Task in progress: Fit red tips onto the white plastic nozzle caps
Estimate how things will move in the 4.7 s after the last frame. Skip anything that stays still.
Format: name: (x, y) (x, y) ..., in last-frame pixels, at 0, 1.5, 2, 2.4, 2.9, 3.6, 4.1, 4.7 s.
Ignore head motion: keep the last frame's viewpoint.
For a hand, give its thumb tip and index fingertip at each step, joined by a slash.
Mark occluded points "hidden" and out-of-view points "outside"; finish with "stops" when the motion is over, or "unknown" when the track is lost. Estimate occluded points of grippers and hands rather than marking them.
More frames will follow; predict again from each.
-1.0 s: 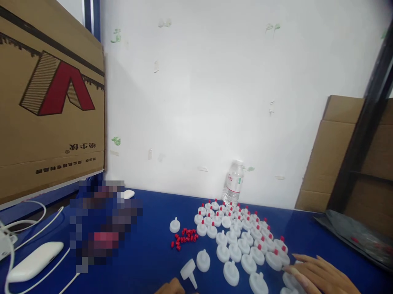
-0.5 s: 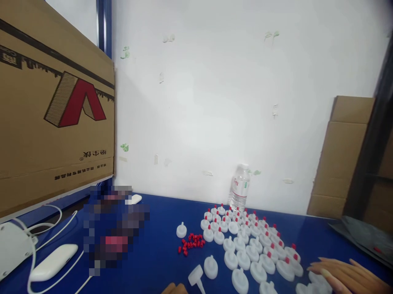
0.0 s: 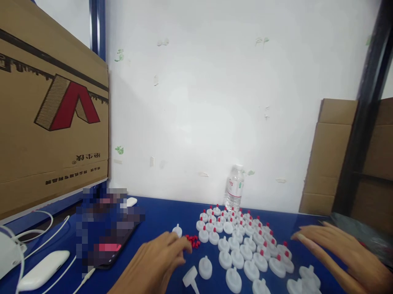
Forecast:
white plastic nozzle cap: (284, 252) (280, 220) (221, 253) (229, 230) (287, 214) (295, 250) stops
white plastic nozzle cap: (287, 264) (287, 264) (287, 264) (287, 264) (287, 264) (287, 264) (286, 262) (264, 222)
small red tip: (286, 243) hidden (215, 253) hidden hidden hidden hidden hidden
left hand: (176, 258)/(188, 260) (192, 226)/(197, 232) (213, 258)/(212, 259) (204, 231)/(206, 250) (185, 230)/(186, 234) (190, 249)/(199, 251) (193, 232)/(197, 241) (205, 248)/(211, 245)

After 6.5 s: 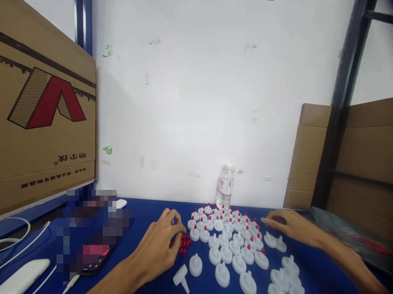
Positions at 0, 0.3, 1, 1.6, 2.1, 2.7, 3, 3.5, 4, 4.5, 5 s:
white plastic nozzle cap: (281, 245) (278, 251) stops
white plastic nozzle cap: (257, 243) (257, 243) (257, 243) (257, 243) (255, 212) (217, 262) (252, 214) (256, 231) (264, 242) (263, 247) (263, 247)
left hand: (179, 233)/(186, 239) (174, 233)/(187, 238) (175, 233)/(187, 238) (175, 232)/(186, 239) (182, 236)/(194, 233) (211, 263)/(202, 276) (184, 227)/(185, 238) (176, 230)/(181, 234) (170, 230)/(178, 234) (168, 235)/(180, 237) (171, 228)/(180, 233)
right hand: (263, 224)/(267, 230) (260, 225)/(268, 239) (263, 234)/(260, 232) (260, 244)/(258, 237) (252, 214)/(250, 213) (220, 266)/(216, 257) (248, 218)/(247, 211) (257, 221)/(261, 224) (259, 233)/(264, 241) (259, 217)/(261, 226) (258, 222)/(254, 225)

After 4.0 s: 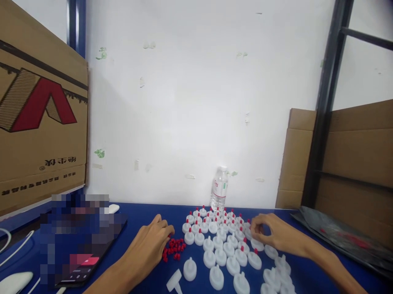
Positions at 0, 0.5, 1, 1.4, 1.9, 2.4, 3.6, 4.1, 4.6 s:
white plastic nozzle cap: hidden (249, 234) (249, 234) (249, 235) (238, 229) (212, 263) (259, 223) (258, 227) hidden
left hand: (164, 234)/(172, 239) (162, 240)/(175, 241) (165, 232)/(175, 237) (168, 232)/(175, 238) (186, 244)/(189, 238) (203, 258)/(189, 279) (165, 237)/(172, 244) (165, 236)/(170, 246) (168, 231)/(173, 241)
right hand: (252, 234)/(257, 241) (252, 218)/(254, 226) (251, 223)/(247, 226) (249, 227)/(242, 225) (234, 232)/(232, 225) unknown

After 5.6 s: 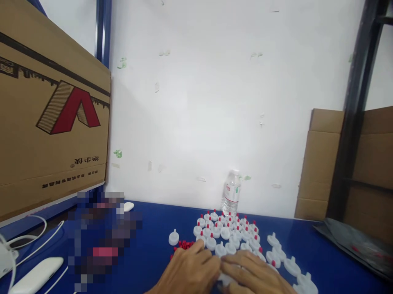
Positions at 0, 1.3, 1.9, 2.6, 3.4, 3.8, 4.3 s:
white plastic nozzle cap: (271, 270) (271, 270) (271, 270) (271, 270) (272, 270) (256, 218) (229, 275)
white plastic nozzle cap: (225, 276) (265, 226) (265, 230) (266, 232) hidden hidden hidden
small red tip: (273, 263) (273, 263) (273, 263) (273, 263) (273, 261) (253, 265) (219, 271)
left hand: (213, 262)/(208, 275) (182, 232)/(186, 239) (187, 237)/(190, 246) (188, 229)/(190, 233) (192, 232)/(186, 249) (195, 239)/(193, 255) (226, 276)/(217, 276)
right hand: (237, 281)/(227, 277) (261, 219)/(264, 224) (262, 222)/(265, 228) (263, 224)/(266, 230) (272, 262)/(269, 258) (262, 222)/(258, 222) (231, 290)/(224, 272)

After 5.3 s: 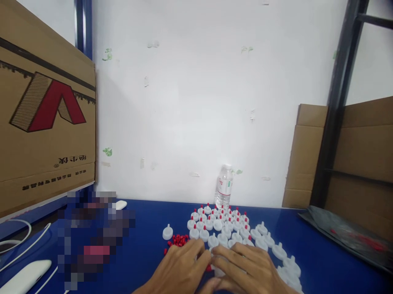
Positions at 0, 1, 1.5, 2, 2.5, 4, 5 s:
white plastic nozzle cap: (218, 268) (264, 251) (262, 257) stops
white plastic nozzle cap: hidden (249, 244) (249, 244) (243, 216) (216, 258) hidden hidden
white plastic nozzle cap: hidden (246, 255) (246, 255) (246, 255) hidden (244, 229) (220, 250)
left hand: (217, 271)/(208, 272) (185, 232)/(185, 240) (182, 237)/(189, 234) (191, 242)/(194, 244) (209, 256)/(199, 270) (187, 234)/(193, 239) (214, 256)/(208, 273)
right hand: (216, 284)/(214, 265) (259, 247)/(262, 250) (248, 239)/(248, 237) (243, 222)/(239, 216) (223, 259)/(219, 250) (246, 226)/(246, 227) (222, 256)/(217, 249)

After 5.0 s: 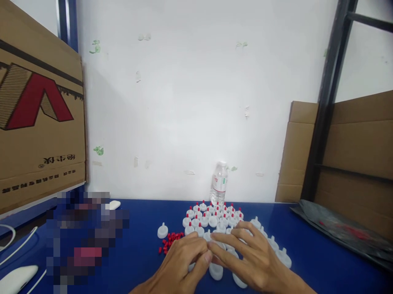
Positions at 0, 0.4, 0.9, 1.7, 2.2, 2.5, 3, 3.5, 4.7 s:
white plastic nozzle cap: (215, 247) (215, 260) (247, 205) (247, 239) hidden hidden hidden hidden hidden
left hand: (209, 254)/(202, 271) (207, 258)/(206, 265) (180, 218)/(171, 241) (181, 227)/(187, 230) (178, 234)/(187, 233) (178, 237)/(186, 236) (178, 229)/(185, 234) (182, 231)/(190, 231) (182, 224)/(180, 237)
right hand: (216, 253)/(211, 246) (212, 269)/(208, 243) (248, 210)/(239, 207) (245, 242)/(246, 245) (240, 221)/(238, 224) (239, 223)/(236, 223) (240, 219)/(236, 219) (239, 215)/(232, 203) (240, 210)/(239, 210)

